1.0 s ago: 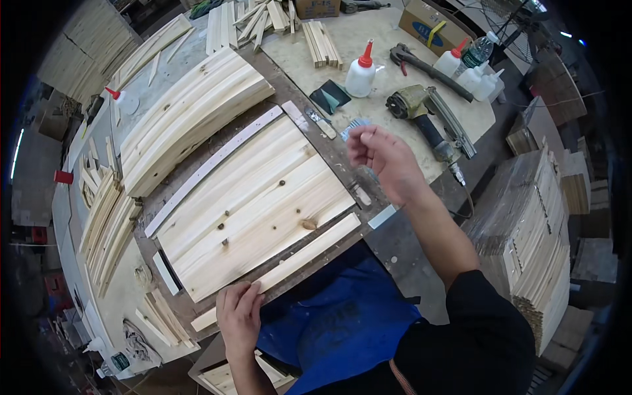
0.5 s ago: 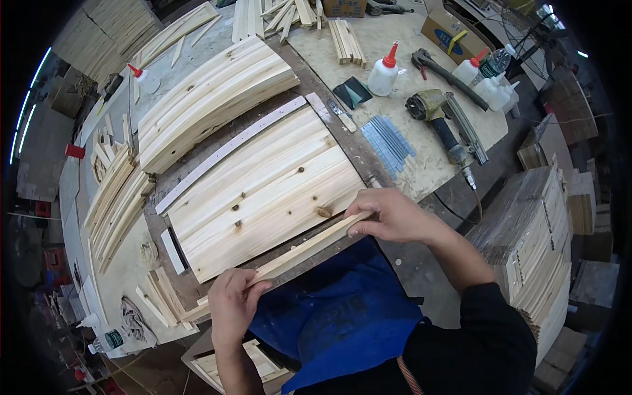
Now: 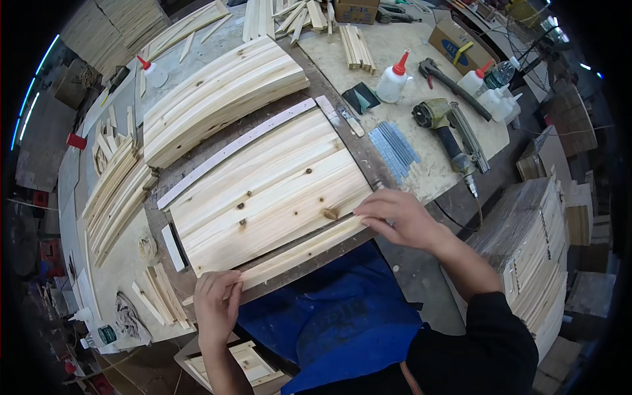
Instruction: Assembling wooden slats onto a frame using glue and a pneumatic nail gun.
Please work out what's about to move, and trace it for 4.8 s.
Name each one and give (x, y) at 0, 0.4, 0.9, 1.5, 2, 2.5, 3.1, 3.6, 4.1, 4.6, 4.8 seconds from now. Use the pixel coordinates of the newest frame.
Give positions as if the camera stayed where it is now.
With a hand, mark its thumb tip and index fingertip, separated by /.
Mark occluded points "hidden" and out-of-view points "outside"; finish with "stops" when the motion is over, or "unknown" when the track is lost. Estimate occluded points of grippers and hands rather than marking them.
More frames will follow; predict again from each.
white glue bottle with red nozzle: (392, 82) (392, 82) (399, 88) (407, 86) (340, 126) (201, 245) (195, 257) (188, 260) (191, 259) (190, 258) (189, 250)
left hand: (244, 285)/(240, 277) (249, 291)/(243, 285) (265, 285)/(255, 280) (257, 280)/(240, 275) (209, 278)/(193, 272) (218, 281)/(200, 272) (203, 288)/(194, 280) (199, 289)/(193, 281) stops
right hand: (365, 224)/(361, 216) (368, 229)/(365, 219) (415, 89)/(390, 87) (412, 79)/(398, 75) (351, 140)/(347, 107) (220, 254)/(214, 221) (215, 262)/(209, 235) (212, 270)/(205, 239) (213, 266)/(207, 239) (212, 263)/(207, 237) (207, 255)/(204, 230)

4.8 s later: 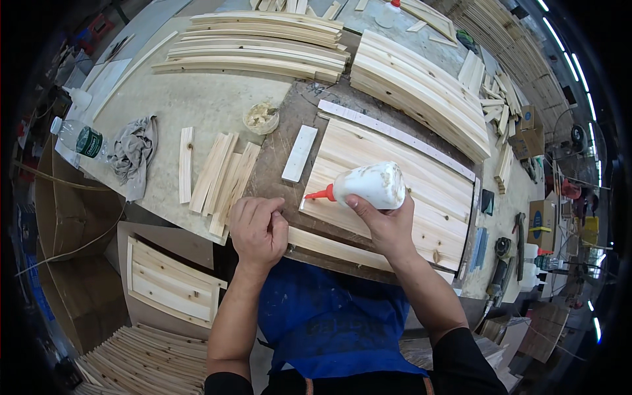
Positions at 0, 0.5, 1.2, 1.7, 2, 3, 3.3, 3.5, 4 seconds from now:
white glue bottle with red nozzle: (365, 187) (377, 153) (386, 114) (423, 134) (436, 143) (477, 175) (490, 189) (496, 197) (494, 227)
left hand: (271, 211)/(279, 201) (270, 212)/(278, 204) (269, 216)/(276, 209) (263, 215)/(273, 209) (257, 215)/(267, 209) (249, 209)/(257, 202) (247, 207)/(255, 201) (246, 206)/(253, 200) (243, 203)/(250, 195)
right hand: (346, 199)/(360, 176) (360, 160)/(372, 144) (370, 117)/(382, 108) (409, 133)/(417, 125) (425, 142)/(432, 136) (469, 172)/(470, 169) (483, 184)/(485, 183) (490, 191)/(492, 191) (488, 223)/(491, 220)

